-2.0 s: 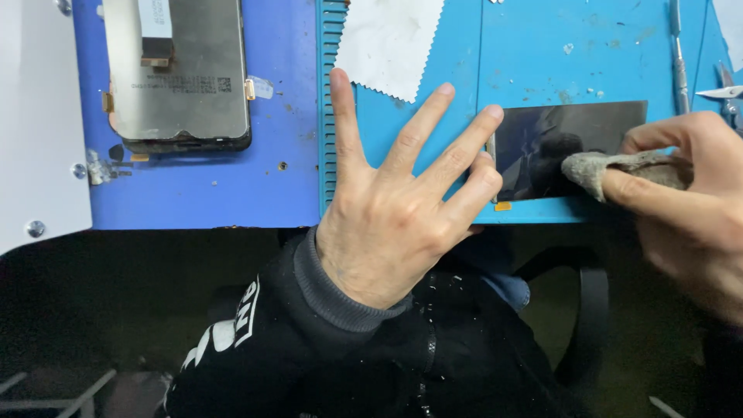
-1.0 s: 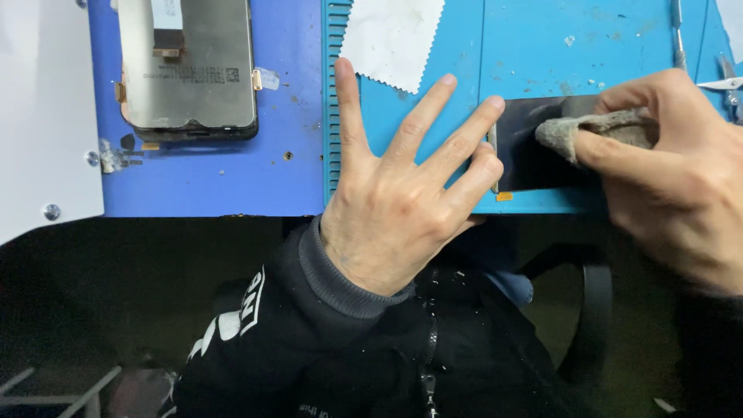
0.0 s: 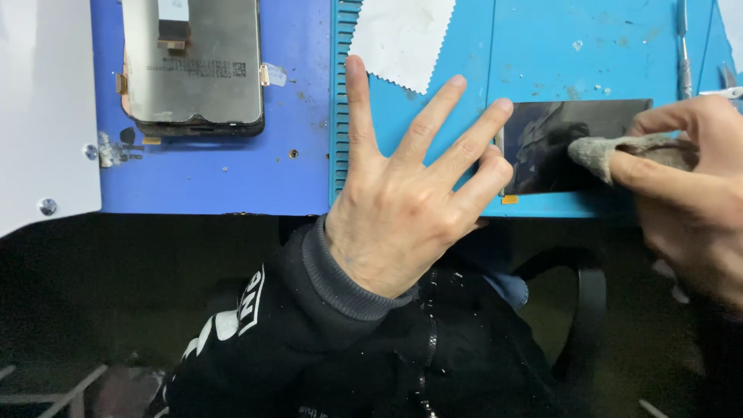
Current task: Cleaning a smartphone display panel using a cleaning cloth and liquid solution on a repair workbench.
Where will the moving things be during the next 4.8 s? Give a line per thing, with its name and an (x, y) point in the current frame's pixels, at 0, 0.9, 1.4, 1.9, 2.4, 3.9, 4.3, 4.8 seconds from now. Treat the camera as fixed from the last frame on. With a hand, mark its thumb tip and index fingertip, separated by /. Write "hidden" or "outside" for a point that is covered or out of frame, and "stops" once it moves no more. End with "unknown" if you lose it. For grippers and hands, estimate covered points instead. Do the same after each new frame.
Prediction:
grey cleaning rag: (620, 156) (629, 157) (613, 138) (589, 122) (601, 125) stops
right hand: (628, 165)/(612, 133) (615, 172)/(591, 156) (611, 161)/(603, 146) (592, 149)/(556, 139) (579, 146)/(562, 138) (599, 155)/(578, 142) (596, 146)/(588, 135) (590, 141)/(604, 159)

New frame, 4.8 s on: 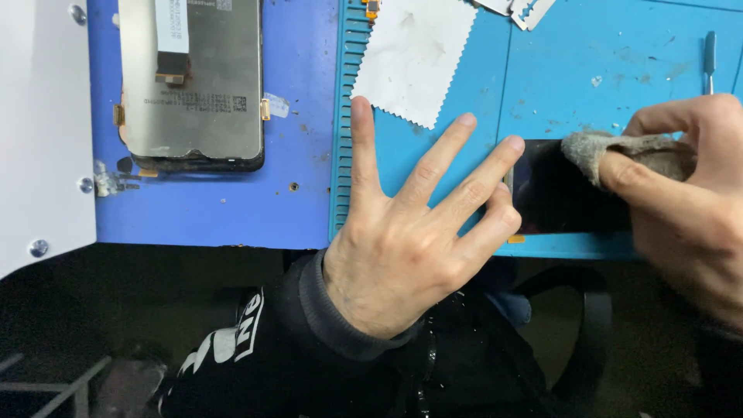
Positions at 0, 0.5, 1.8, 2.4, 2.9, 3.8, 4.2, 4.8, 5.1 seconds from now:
grey cleaning rag: (615, 156) (641, 162) (644, 167) (643, 162) (643, 168) (639, 179) (620, 158) (625, 166) (627, 172)
right hand: (606, 168)/(619, 187) (631, 168)/(634, 155) (619, 175)/(626, 179) (631, 177)/(635, 171) (643, 183)/(628, 165) (633, 192)/(612, 184) (631, 182)/(614, 155) (642, 194)/(605, 172) (639, 194)/(603, 173)

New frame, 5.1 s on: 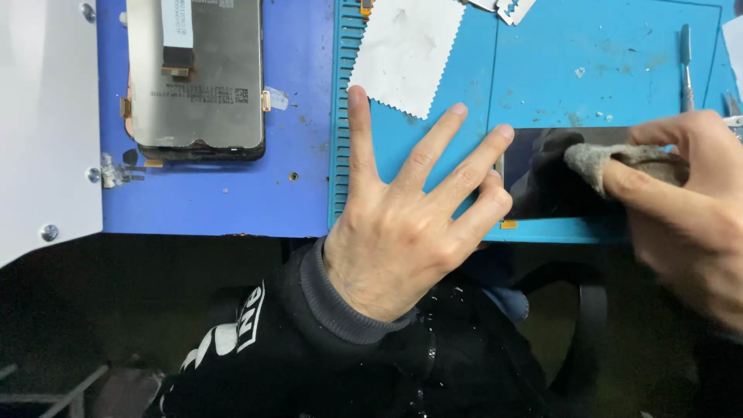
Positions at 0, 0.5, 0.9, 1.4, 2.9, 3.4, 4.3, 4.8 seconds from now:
grey cleaning rag: (615, 164) (606, 157) (619, 175) (615, 175) (608, 170) (616, 161) (618, 168) (604, 176)
left hand: (474, 184)/(470, 196) (474, 187)/(470, 196) (472, 185)/(468, 195) (475, 186)/(470, 197) (474, 221)/(475, 187) (468, 190)/(472, 191) (466, 203)/(472, 193) (468, 199)/(470, 196)
right hand: (628, 185)/(592, 165) (618, 181)/(587, 160) (621, 184)/(590, 166) (618, 183)/(590, 159) (626, 196)/(597, 174) (619, 186)/(608, 176) (622, 195)/(595, 174) (618, 201)/(579, 179)

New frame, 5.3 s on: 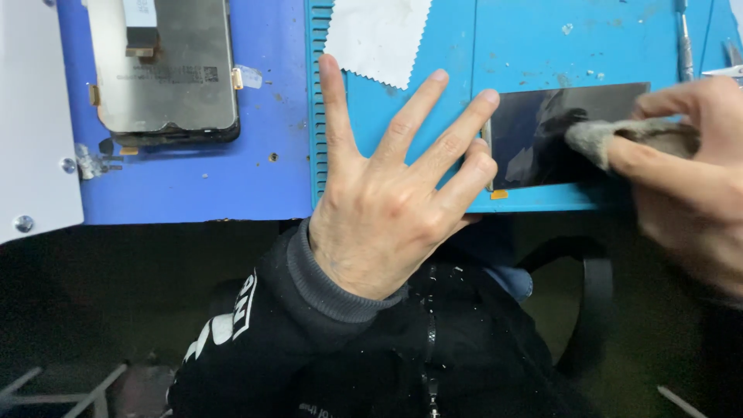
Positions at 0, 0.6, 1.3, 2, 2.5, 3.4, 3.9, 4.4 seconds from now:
grey cleaning rag: (618, 139) (614, 131) (614, 128) (625, 131) (622, 148) (679, 164) (627, 200) (522, 283)
left hand: (461, 181)/(464, 161) (467, 183)/(463, 157) (463, 188)/(465, 155) (461, 184)/(465, 157) (466, 195)/(467, 157) (479, 217)/(463, 151) (556, 253)/(588, 156) unknown
right hand: (620, 168)/(570, 144) (615, 149)/(608, 140) (610, 157)/(590, 140) (612, 156)/(627, 164) (616, 159)/(620, 134) (688, 194)/(672, 166) (676, 238)/(678, 191) (582, 261)/(481, 207)

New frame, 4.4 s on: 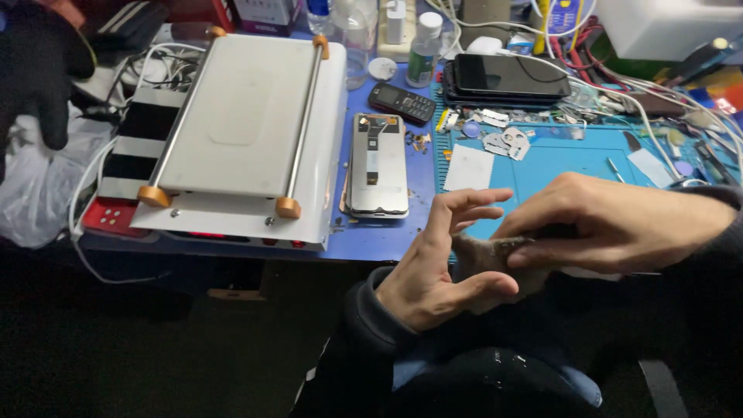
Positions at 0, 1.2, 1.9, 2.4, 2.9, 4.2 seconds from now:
grey cleaning rag: (497, 261) (407, 223) (433, 210) (444, 235) (450, 254) (701, 376)
clear spray bottle: (353, 49) hidden (522, 288) hidden hidden (538, 134)
left hand: (516, 290)/(491, 213) (385, 236)/(407, 207) (424, 243)/(446, 207) (416, 232)/(434, 212) (436, 224)/(449, 218) (726, 319)/(714, 304)

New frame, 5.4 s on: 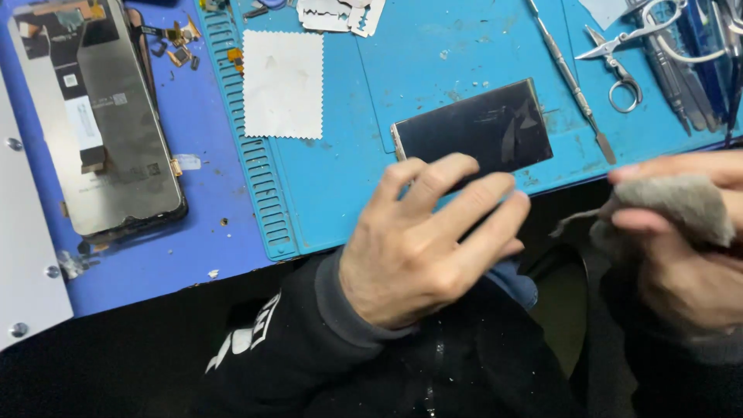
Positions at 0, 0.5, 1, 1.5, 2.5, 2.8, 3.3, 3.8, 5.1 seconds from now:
grey cleaning rag: (662, 211) (528, 158) (554, 145) (524, 135) (541, 135) (547, 134) (521, 132) (517, 131) (533, 135)
left hand: (507, 251)/(517, 200) (481, 220)/(486, 190) (484, 224)/(476, 202) (478, 223)/(471, 211) (476, 226)/(476, 204) (479, 224)/(479, 201) (480, 221)/(484, 199) stops
right hand: (585, 226)/(597, 214) (543, 183)/(509, 153) (559, 158)/(511, 149) (533, 145)/(496, 137) (557, 148)/(512, 133) (562, 150)/(512, 134) (537, 144)/(502, 133) (535, 145)/(508, 135) (540, 146)/(511, 133)

